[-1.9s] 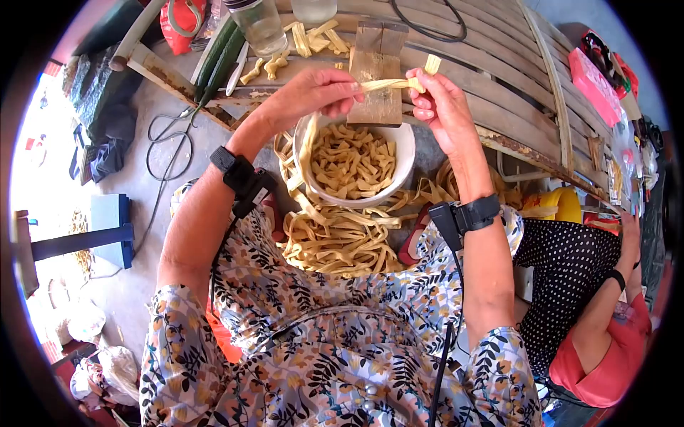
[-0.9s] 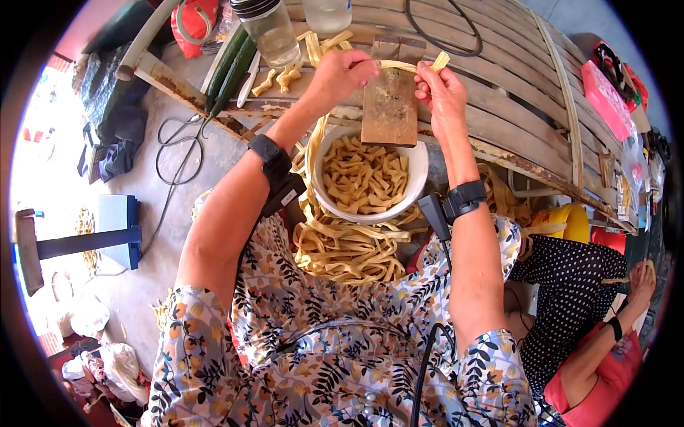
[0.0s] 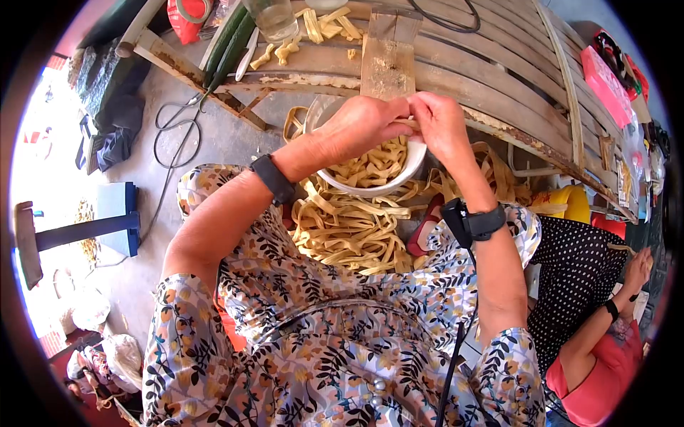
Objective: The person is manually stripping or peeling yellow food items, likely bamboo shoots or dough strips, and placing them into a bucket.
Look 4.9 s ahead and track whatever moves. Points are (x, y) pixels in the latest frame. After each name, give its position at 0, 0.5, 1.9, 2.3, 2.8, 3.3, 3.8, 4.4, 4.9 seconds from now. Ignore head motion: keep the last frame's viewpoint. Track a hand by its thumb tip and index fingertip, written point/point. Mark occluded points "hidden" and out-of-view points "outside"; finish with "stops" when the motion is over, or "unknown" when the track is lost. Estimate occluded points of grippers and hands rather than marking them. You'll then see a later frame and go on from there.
long yellow tofu skin strip: (406, 124) (389, 120) (421, 105) (420, 114) (401, 110) (387, 40) (392, 33) (362, 80) (393, 107)
yellow tofu skin knot: hidden hidden hidden hidden (430, 91) (433, 36) (436, 31) (399, 115) hidden
left hand: (404, 129)/(405, 116) (381, 123)/(392, 129) (405, 105)/(411, 116) (398, 120)/(403, 136) (386, 114)/(387, 131) (372, 39)/(371, 48) (379, 33)/(378, 40) (369, 68)/(385, 85) (372, 110)/(379, 109)
right hand: (408, 104)/(408, 104) (415, 149)/(379, 141) (446, 97)/(442, 92) (408, 119)/(402, 113) (423, 101)/(410, 104) (422, 39)/(412, 43) (425, 32)/(417, 35) (407, 104)/(409, 94) (432, 98)/(424, 93)

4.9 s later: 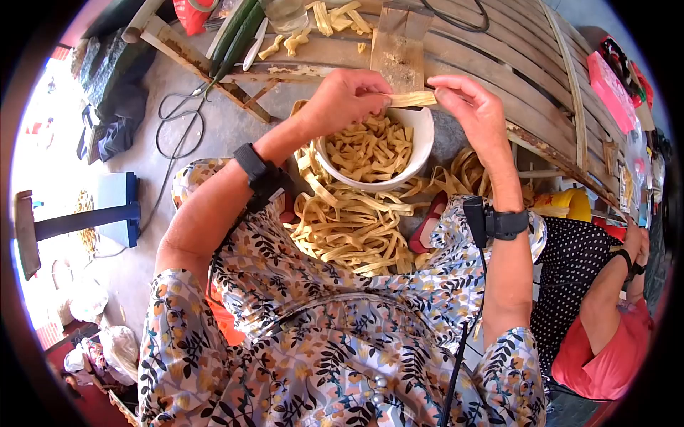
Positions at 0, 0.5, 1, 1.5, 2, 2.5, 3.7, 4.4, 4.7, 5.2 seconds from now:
long yellow tofu skin strip: (404, 99) (401, 109) (418, 105) (413, 115) (423, 108) (419, 112) (397, 29) (405, 105) (415, 144) (425, 113)
left hand: (382, 102)/(389, 101) (392, 100)/(393, 110) (403, 99)/(411, 105) (415, 114)/(404, 113) (402, 110)/(405, 128) (399, 112)/(398, 128) (380, 30)/(381, 40) (393, 106)/(392, 101) (406, 142)/(409, 132) (413, 106)/(422, 119)
right hand: (443, 92)/(435, 86) (414, 126)/(391, 129) (419, 99)/(428, 89) (412, 116)/(414, 115) (457, 93)/(445, 91) (438, 95)/(427, 100) (428, 29)/(424, 35) (441, 81)/(433, 77) (410, 137)/(407, 147) (407, 122)/(396, 103)

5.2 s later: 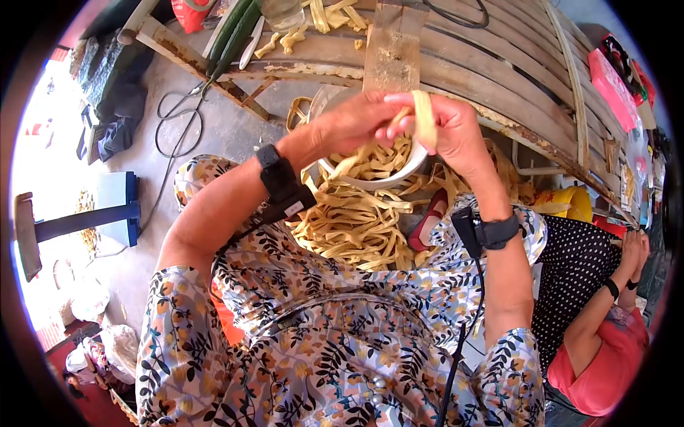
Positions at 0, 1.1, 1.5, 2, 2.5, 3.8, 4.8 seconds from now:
long yellow tofu skin strip: (422, 112) (405, 112) (424, 100) (419, 105) (418, 107) (405, 93) (398, 18)
left hand: (410, 105)/(419, 118) (406, 97)/(409, 99) (407, 103)/(406, 121) (399, 107)/(396, 125) (417, 112)/(415, 113) (396, 98)/(403, 107) (385, 16)/(384, 22)
right hand: (403, 121)/(393, 102) (422, 104)/(418, 98) (454, 87)/(445, 86) (418, 106)/(412, 100) (434, 91)/(427, 101) (430, 80)/(424, 85) (438, 17)/(429, 21)

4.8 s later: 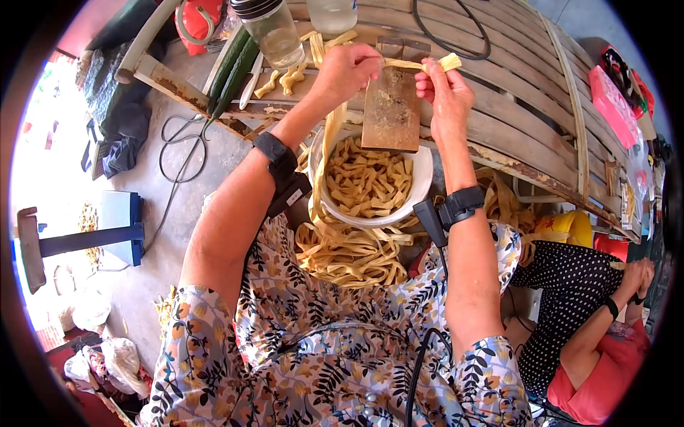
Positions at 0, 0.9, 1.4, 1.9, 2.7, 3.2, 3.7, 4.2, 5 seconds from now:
long yellow tofu skin strip: (393, 63) (399, 143) (393, 189) (392, 172) (398, 153) (409, 152) (402, 151) (390, 104) (387, 78)
yellow tofu skin knot: hidden hidden hidden hidden hidden hidden (436, 137) (443, 100) (443, 79)
left hand: (380, 62)/(380, 67) (384, 141)/(391, 136) (384, 183)/(377, 172) (396, 173)/(405, 194) (401, 147)/(394, 142) (396, 156)/(402, 170) (394, 154)/(394, 169) (372, 105)/(374, 118) (368, 74)/(371, 87)
right hand: (432, 62)/(424, 65) (432, 131)/(425, 128) (398, 190)/(395, 196) (386, 178)/(384, 164) (400, 158)/(402, 159) (415, 148)/(413, 147) (418, 144)/(409, 147) (429, 96)/(412, 100) (421, 78)/(421, 78)

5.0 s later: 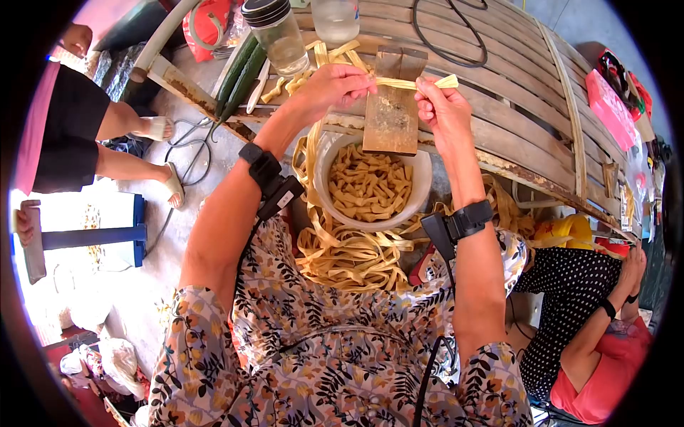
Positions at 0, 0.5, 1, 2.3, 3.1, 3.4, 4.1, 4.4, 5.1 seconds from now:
long yellow tofu skin strip: (389, 82) (391, 72) (375, 94) (397, 159) (394, 149) (412, 150) (405, 155) (398, 141) (394, 99)
yellow tofu skin knot: (442, 83) (444, 78) (415, 125) hidden hidden hidden hidden hidden hidden
yellow tofu skin knot: hidden hidden hidden hidden hidden hidden (435, 132) (447, 123) (450, 92)
left hand: (371, 79)/(374, 91) (381, 70)/(380, 81) (370, 100)/(375, 108) (392, 171)/(402, 187) (406, 156)/(396, 161) (402, 143)/(408, 160) (388, 152)/(388, 168) (383, 151)/(385, 147) (372, 100)/(376, 108)
right hand: (421, 82)/(422, 82) (424, 72)/(424, 73) (405, 130)/(406, 130) (401, 159)/(388, 149) (401, 157)/(400, 155) (442, 134)/(438, 129) (420, 147)/(416, 147) (429, 134)/(428, 143) (428, 98)/(427, 98)

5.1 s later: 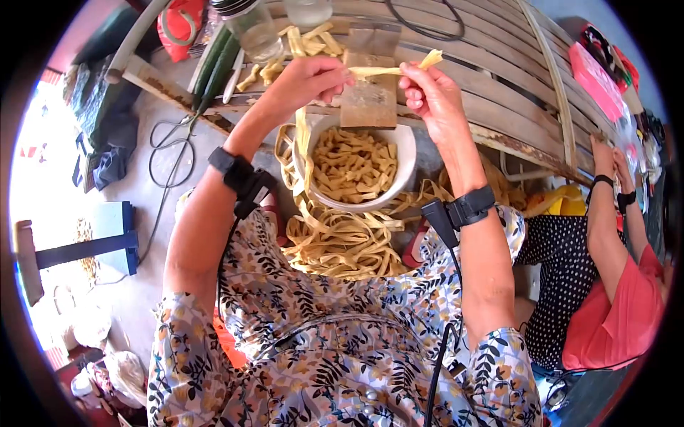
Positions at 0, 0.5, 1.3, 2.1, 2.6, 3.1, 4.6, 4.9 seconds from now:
long yellow tofu skin strip: (370, 72) (361, 50) (334, 59) (364, 131) (390, 162) (376, 146) (395, 125) (383, 130)
yellow tofu skin knot: (429, 61) (420, 49) (424, 67) hidden hidden hidden hidden hidden
left hand: (347, 74)/(352, 82) (347, 51)/(345, 60) (318, 64)/(322, 70) (373, 126)/(379, 136) (378, 160)/(381, 153) (373, 148)/(384, 158) (371, 128)/(370, 147) (368, 128)/(367, 148)
right hand: (406, 68)/(405, 69) (399, 49)/(399, 49) (408, 69)/(405, 74) (404, 124)/(401, 112) (384, 159)/(381, 166) (371, 155)/(366, 135) (417, 109)/(411, 107) (399, 117)/(393, 117)

